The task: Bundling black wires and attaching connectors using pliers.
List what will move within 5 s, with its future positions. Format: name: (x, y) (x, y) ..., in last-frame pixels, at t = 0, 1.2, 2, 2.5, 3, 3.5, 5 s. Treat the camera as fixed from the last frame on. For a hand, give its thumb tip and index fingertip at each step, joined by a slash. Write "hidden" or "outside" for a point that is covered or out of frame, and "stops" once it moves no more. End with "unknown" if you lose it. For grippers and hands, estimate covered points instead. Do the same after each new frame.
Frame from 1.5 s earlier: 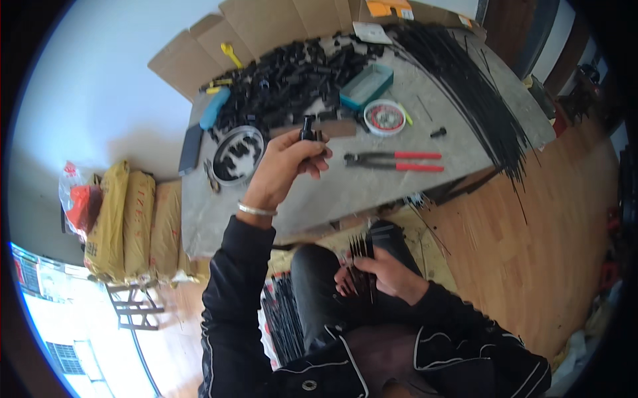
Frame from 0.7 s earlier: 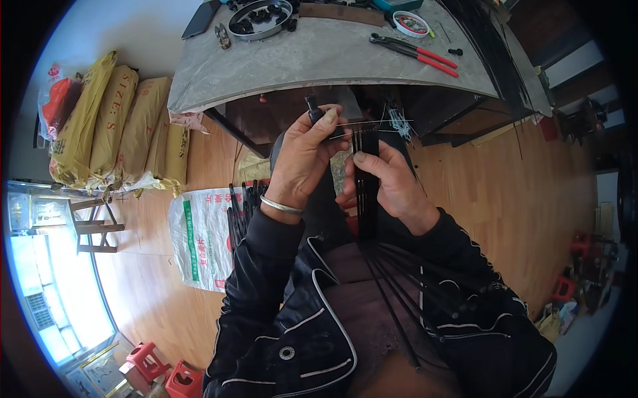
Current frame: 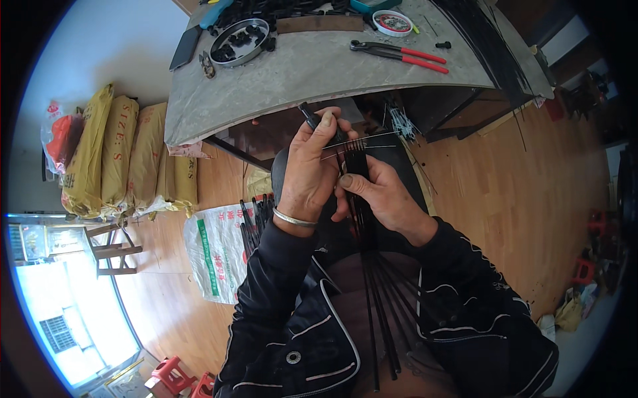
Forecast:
black plastic tubular connector: (312, 118) (311, 122) (309, 141) (310, 143) (309, 152) (294, 150) (337, 105)
bundle of thin black rods: (363, 214) (366, 209) (366, 197) (366, 201) (362, 206) (362, 205) (366, 210)
left hand: (325, 117)/(336, 109) (330, 123)/(338, 116) (338, 147)/(335, 132) (336, 147)/(336, 133) (331, 154)/(334, 143) (315, 139)/(325, 141) (347, 112)/(354, 100)
right hand: (343, 175)/(341, 176) (347, 167)/(343, 159) (349, 168)/(351, 163) (349, 167)/(342, 174) (344, 172)/(336, 180) (339, 166)/(335, 150) (348, 160)/(347, 159)

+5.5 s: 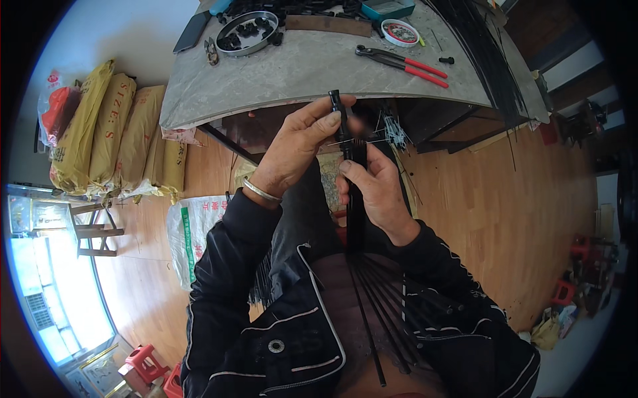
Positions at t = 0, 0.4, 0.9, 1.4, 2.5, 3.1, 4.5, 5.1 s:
black plastic tubular connector: (339, 111) (341, 113) (335, 118) (337, 116) (337, 122) (339, 126) (367, 104) (360, 93)
bundle of thin black rods: (356, 214) (355, 214) (355, 215) (357, 217) (359, 209) (360, 209) (383, 198) (348, 170)
left hand: (339, 115)/(353, 102) (336, 116)/(355, 100) (327, 119)/(348, 106) (340, 147)/(337, 129) (336, 155)/(341, 135) (341, 161)/(341, 137) (281, 243)/(373, 198) (362, 125)/(358, 104)
right hand: (343, 162)/(342, 162) (344, 163)/(342, 161) (344, 162)/(341, 161) (343, 161)/(334, 155) (341, 176)/(337, 172) (340, 177)/(341, 181) (361, 141)/(354, 139) (354, 134)/(358, 112)

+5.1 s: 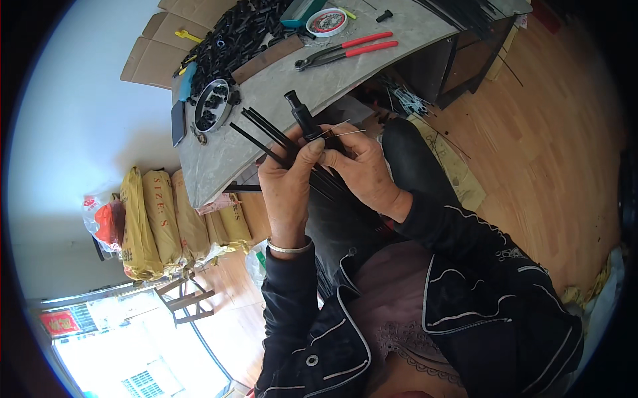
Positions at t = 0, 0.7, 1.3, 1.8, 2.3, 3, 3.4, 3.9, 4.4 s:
black plastic tubular connector: (302, 115) (298, 125) (291, 136) (293, 134) (295, 137) (288, 145) (280, 137) (284, 137) (289, 139)
left hand: (317, 144)/(308, 125) (311, 153)/(301, 138) (310, 161)/(304, 144) (308, 160)/(302, 142) (305, 160)/(306, 143) (286, 162)/(316, 149) (281, 151)/(306, 142) (285, 151)/(309, 141) (293, 157)/(315, 141)
right hand: (318, 152)/(315, 130) (321, 160)/(328, 165) (317, 174)/(326, 174) (316, 170)/(332, 173) (318, 173)/(332, 171) (309, 181)/(299, 160) (309, 159)/(307, 137) (323, 143)/(330, 141) (345, 67)/(351, 61)

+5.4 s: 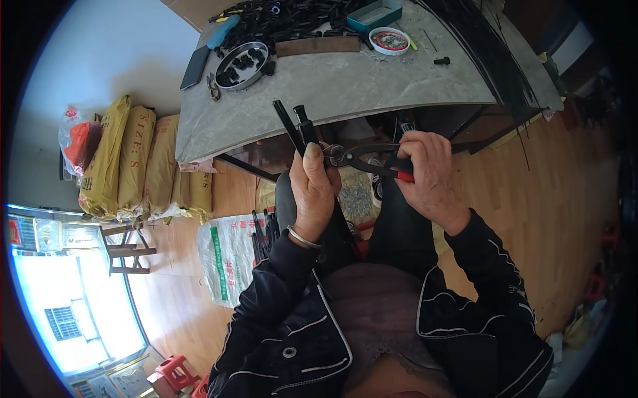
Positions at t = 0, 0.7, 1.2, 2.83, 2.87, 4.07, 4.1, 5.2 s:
black plastic tubular connector: (306, 127) (316, 132) (312, 132) (316, 133) (316, 133) (304, 133) (304, 134) (318, 151)
red-handled pliers: (384, 162) (386, 197) (381, 217) (388, 190) (390, 188) (386, 187) (386, 194) (398, 225)
left hand: (305, 143)/(327, 152) (318, 149)/(337, 161) (298, 152)/(330, 161) (304, 148)/(338, 162) (305, 148)/(338, 162) (318, 147)/(327, 157) (316, 147)/(327, 156) (331, 174)/(342, 170)
right hand: (403, 171)/(407, 156) (398, 219)/(390, 212) (398, 218)/(385, 239) (387, 222)/(397, 231) (393, 214)/(402, 215) (395, 203)/(399, 190) (392, 213)/(392, 201) (410, 257)/(404, 251)

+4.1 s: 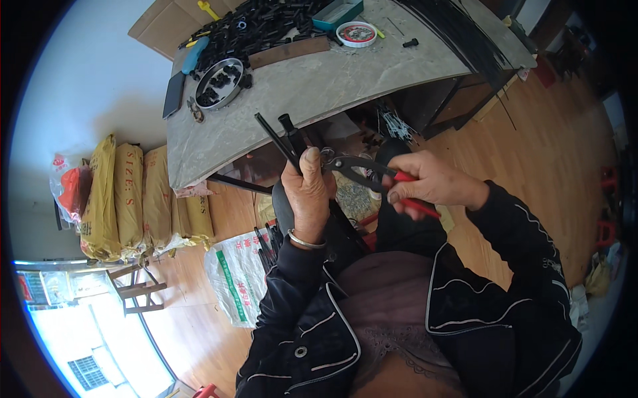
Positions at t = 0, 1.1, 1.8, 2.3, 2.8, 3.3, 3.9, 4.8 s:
black plastic tubular connector: (294, 135) (311, 148) (305, 147) (303, 143) (319, 151) (309, 144) (315, 141) (301, 116)
bundle of thin black rods: (329, 204) (331, 198) (328, 205) (327, 207) (325, 208) (322, 205) (326, 203) (325, 176)
red-handled pliers: (384, 179) (402, 206) (391, 178) (387, 181) (382, 227) (387, 219) (386, 212) (374, 36)
left hand: (309, 145)/(320, 153) (328, 166)/(337, 163) (347, 179)/(334, 165) (297, 168)/(334, 161) (293, 179)/(348, 180) (289, 158)/(349, 168) (291, 152)/(350, 167) (298, 123)/(327, 129)
right hand: (393, 195)/(391, 185) (420, 234)/(413, 230) (413, 201)/(407, 202) (403, 207)/(399, 193) (407, 226)/(407, 258) (384, 228)/(360, 227) (382, 225)/(363, 225) (375, 46)/(380, 40)

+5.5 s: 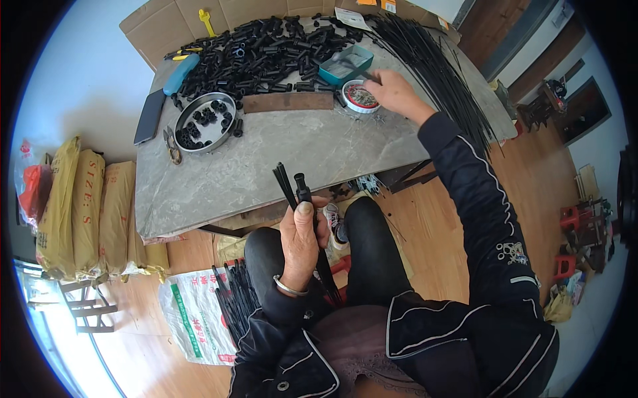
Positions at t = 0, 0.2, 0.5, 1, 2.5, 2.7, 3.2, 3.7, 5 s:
black plastic tubular connector: (303, 190) (295, 202) (293, 216) (292, 216) (332, 194) (318, 205) (320, 205) (322, 207) (321, 216)
bundle of thin black rods: (319, 254) (316, 261) (316, 273) (316, 263) (341, 259) (329, 272) (332, 273) (333, 277) (325, 280)
red-handled pliers: (365, 75) (377, 119) (351, 198) (318, 214) (381, 210) (365, 223) (363, 219) (364, 223) (386, 292)
left hand: (303, 201)/(325, 203) (296, 215)/(318, 211) (293, 236)/(313, 210) (299, 236)/(314, 222) (328, 211)/(351, 203) (314, 219)/(342, 209) (316, 221)/(342, 208) (318, 225)/(343, 211) (300, 221)/(347, 242)
right hand: (367, 85)/(374, 88) (362, 131)/(373, 144) (327, 212)/(325, 223) (317, 225)/(330, 213) (361, 222)/(352, 225) (346, 230)/(342, 238) (346, 226)/(340, 232) (343, 231)/(339, 235) (370, 297)/(361, 302)

